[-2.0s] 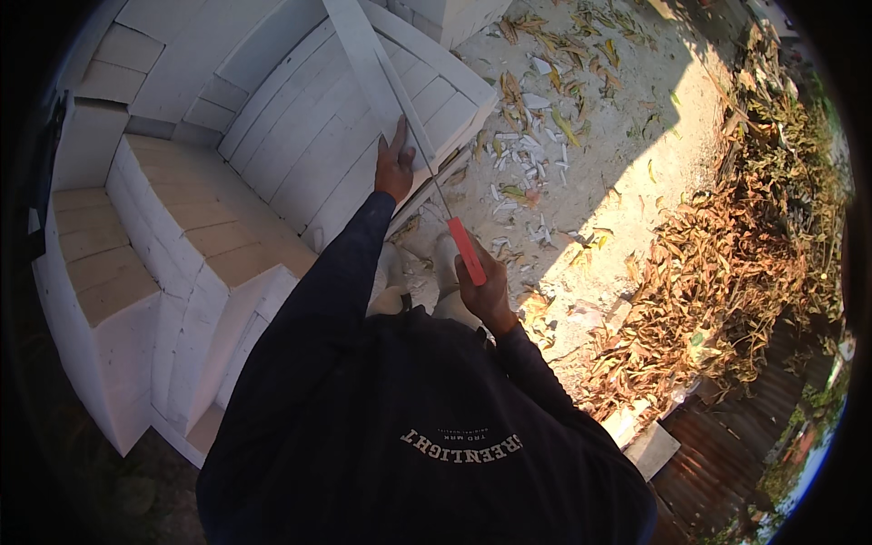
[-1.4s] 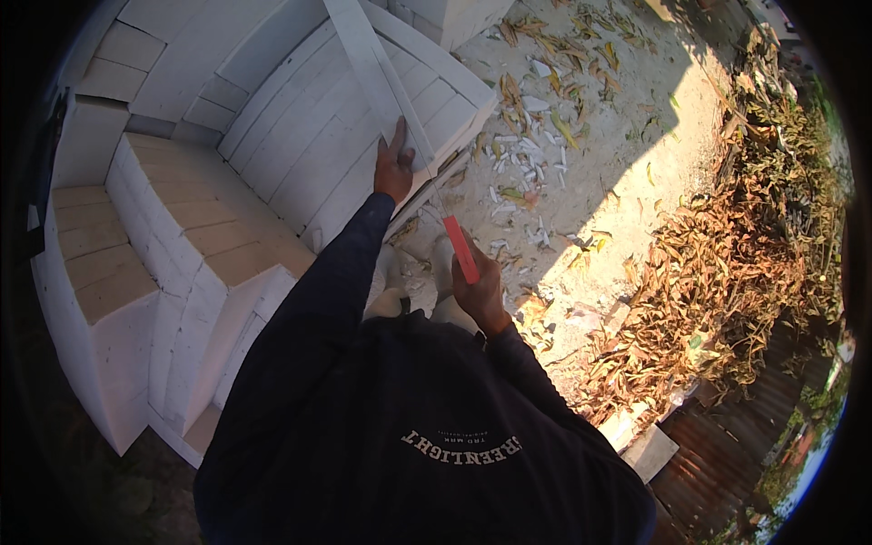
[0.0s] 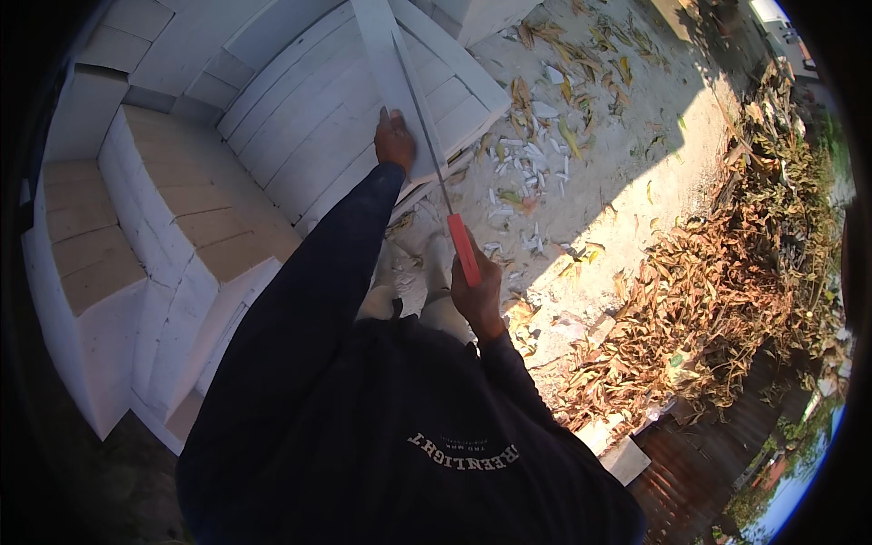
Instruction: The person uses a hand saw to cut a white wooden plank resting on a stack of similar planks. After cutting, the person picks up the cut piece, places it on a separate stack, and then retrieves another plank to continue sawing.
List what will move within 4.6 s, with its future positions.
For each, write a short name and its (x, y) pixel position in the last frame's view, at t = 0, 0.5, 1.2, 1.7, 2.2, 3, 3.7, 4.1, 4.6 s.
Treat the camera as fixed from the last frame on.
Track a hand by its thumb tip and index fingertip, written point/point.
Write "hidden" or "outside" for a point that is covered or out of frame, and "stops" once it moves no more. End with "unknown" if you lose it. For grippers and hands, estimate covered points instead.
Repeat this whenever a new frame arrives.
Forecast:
hand saw with red handle: (443, 188) (441, 178) (428, 136) (433, 150) (430, 151) (428, 156) (422, 144) (425, 149) (430, 149)
left hand: (396, 113)/(386, 108) (395, 113)/(387, 108) (397, 114)/(388, 109) (403, 116)/(393, 90) (404, 127)/(412, 87) (395, 39)/(388, 38) (387, 27)/(381, 26) (386, 27)/(377, 27) (384, 105)/(372, 102)
right hand: (461, 259)/(465, 225) (456, 250)/(463, 214) (446, 203)/(447, 167) (449, 217)/(454, 185) (445, 223)/(449, 190) (443, 233)/(451, 186) (432, 217)/(443, 170) (438, 221)/(447, 176) (446, 216)/(454, 180)

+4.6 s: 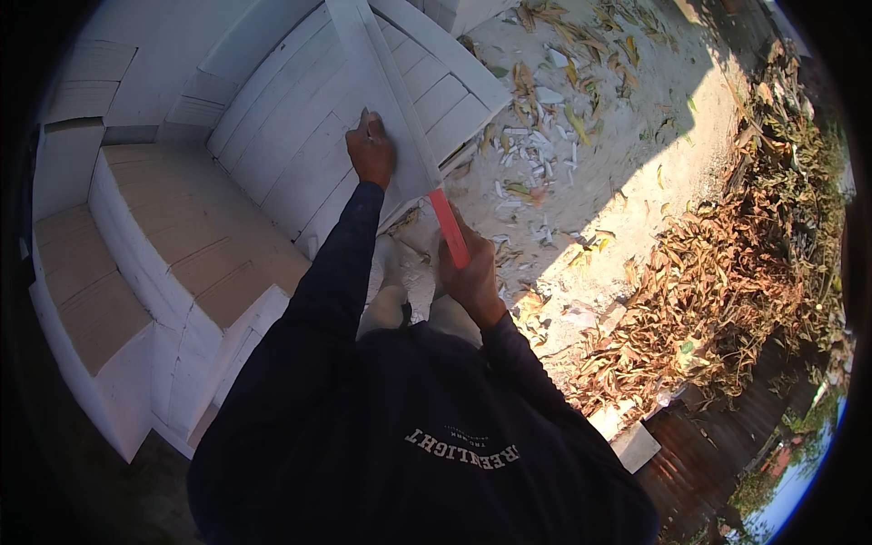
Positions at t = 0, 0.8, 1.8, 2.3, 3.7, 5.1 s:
hand saw with red handle: (424, 168) (432, 180) (421, 149) (417, 143) (432, 177) (439, 187)
left hand: (374, 114)/(362, 110) (383, 113)/(374, 106) (385, 114)/(376, 107) (384, 114)/(375, 108) (383, 112)/(375, 107) (391, 113)/(383, 107)
right hand: (445, 240)/(452, 201) (455, 251)/(456, 218) (444, 218)/(443, 213) (442, 214)/(439, 193) (449, 244)/(450, 212) (455, 243)/(456, 242)

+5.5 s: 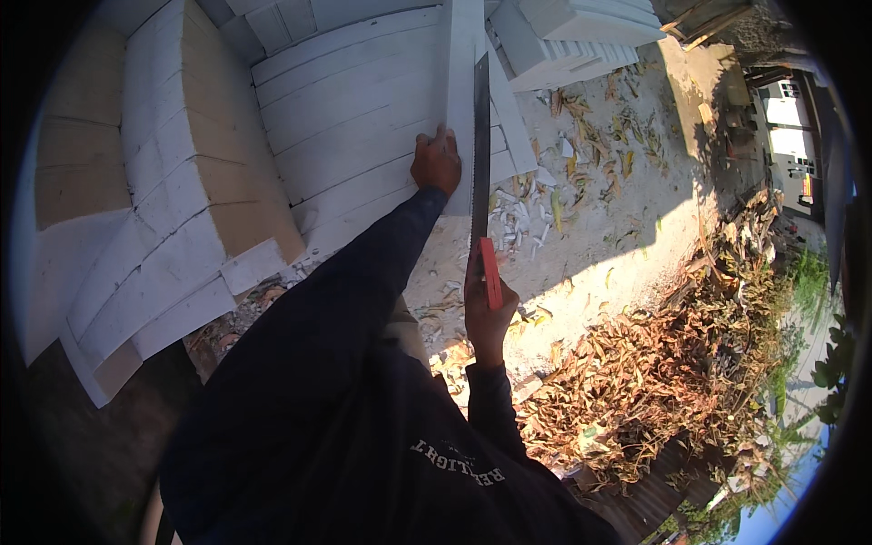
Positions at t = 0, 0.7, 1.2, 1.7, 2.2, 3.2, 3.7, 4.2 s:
hand saw with red handle: (481, 210) (477, 222) (484, 186) (478, 212) (481, 207) (495, 184) (484, 182) (484, 183)
right hand: (481, 261)/(475, 270) (473, 286)/(479, 265) (481, 245)/(479, 254) (474, 276)/(475, 286) (484, 263)/(483, 276) (503, 240)/(504, 255) (485, 236)/(485, 247) (486, 246)/(480, 255)

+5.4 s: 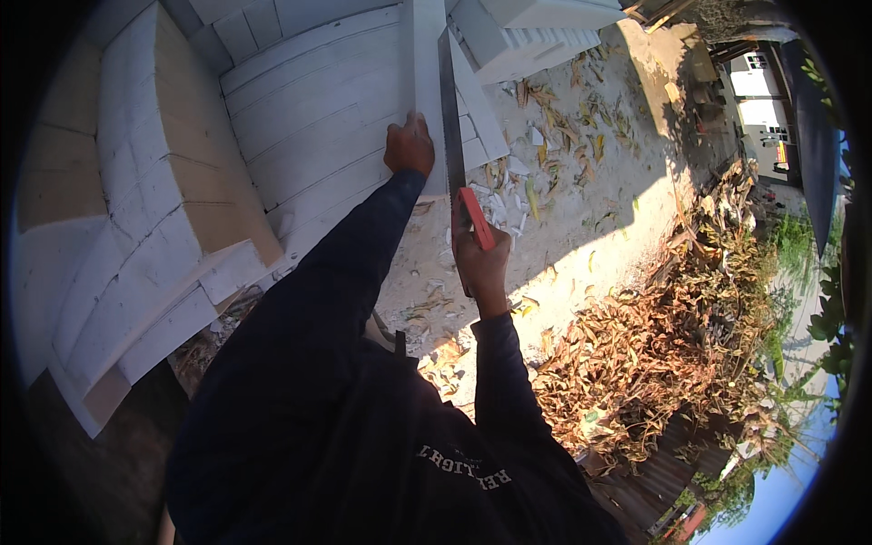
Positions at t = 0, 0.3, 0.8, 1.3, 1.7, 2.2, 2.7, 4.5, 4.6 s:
hand saw with red handle: (456, 168) (455, 166) (450, 204) (450, 219) (451, 212) (449, 188) (448, 190) (451, 229) (450, 211)
right hand: (466, 224)/(464, 237) (465, 234)/(464, 244) (455, 264)/(451, 261) (451, 279)/(447, 272) (449, 272)/(450, 256) (450, 250)/(451, 232) (452, 253)/(453, 234) (453, 285)/(453, 275) (454, 271)/(451, 268)

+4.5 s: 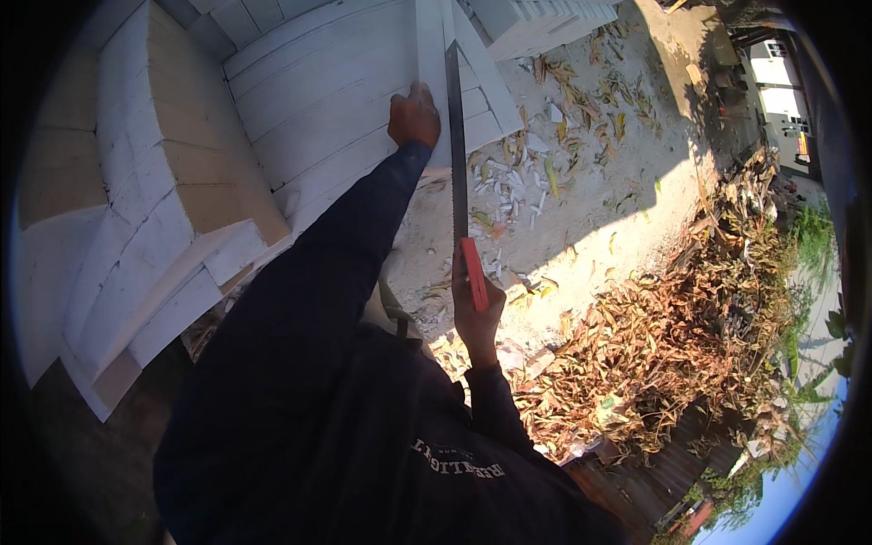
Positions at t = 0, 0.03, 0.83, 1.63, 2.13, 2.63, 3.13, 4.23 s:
hand saw with red handle: (461, 207) (459, 188) (457, 188) (460, 209) (463, 247) (464, 285) (448, 226) (446, 221)
left hand: (427, 87)/(417, 84) (429, 88)/(419, 85) (426, 87)/(416, 87) (427, 87)/(418, 89) (425, 86)/(418, 87) (411, 78)/(407, 94) (409, 76)/(408, 88) (434, 86)/(407, 83)
right hand: (462, 266)/(462, 256) (463, 252)/(460, 248) (466, 253)/(466, 242) (463, 275)/(462, 275) (469, 311)/(469, 299) (464, 354)/(478, 330) (442, 304)/(457, 274) (446, 298)/(459, 267)

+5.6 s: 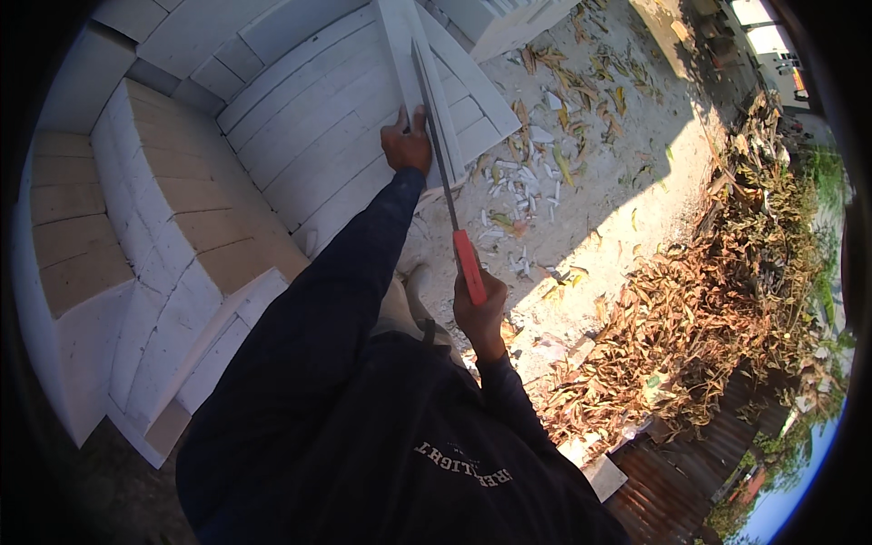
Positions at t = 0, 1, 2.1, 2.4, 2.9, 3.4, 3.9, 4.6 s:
hand saw with red handle: (451, 203) (455, 195) (438, 171) (439, 173) (440, 167) (443, 161) (443, 174) (444, 163)
left hand: (424, 108)/(402, 111) (416, 107)/(402, 108) (406, 65)/(395, 61) (421, 66)/(405, 57) (420, 65)/(412, 67) (424, 61)/(416, 64) (423, 72)/(416, 75) (430, 68)/(420, 68)
right hand: (462, 272)/(464, 268) (471, 259)/(471, 254) (450, 240)/(458, 206) (450, 245)/(458, 210) (453, 241)/(459, 205) (456, 232)/(457, 209) (456, 244)/(458, 226) (462, 234)/(461, 228)

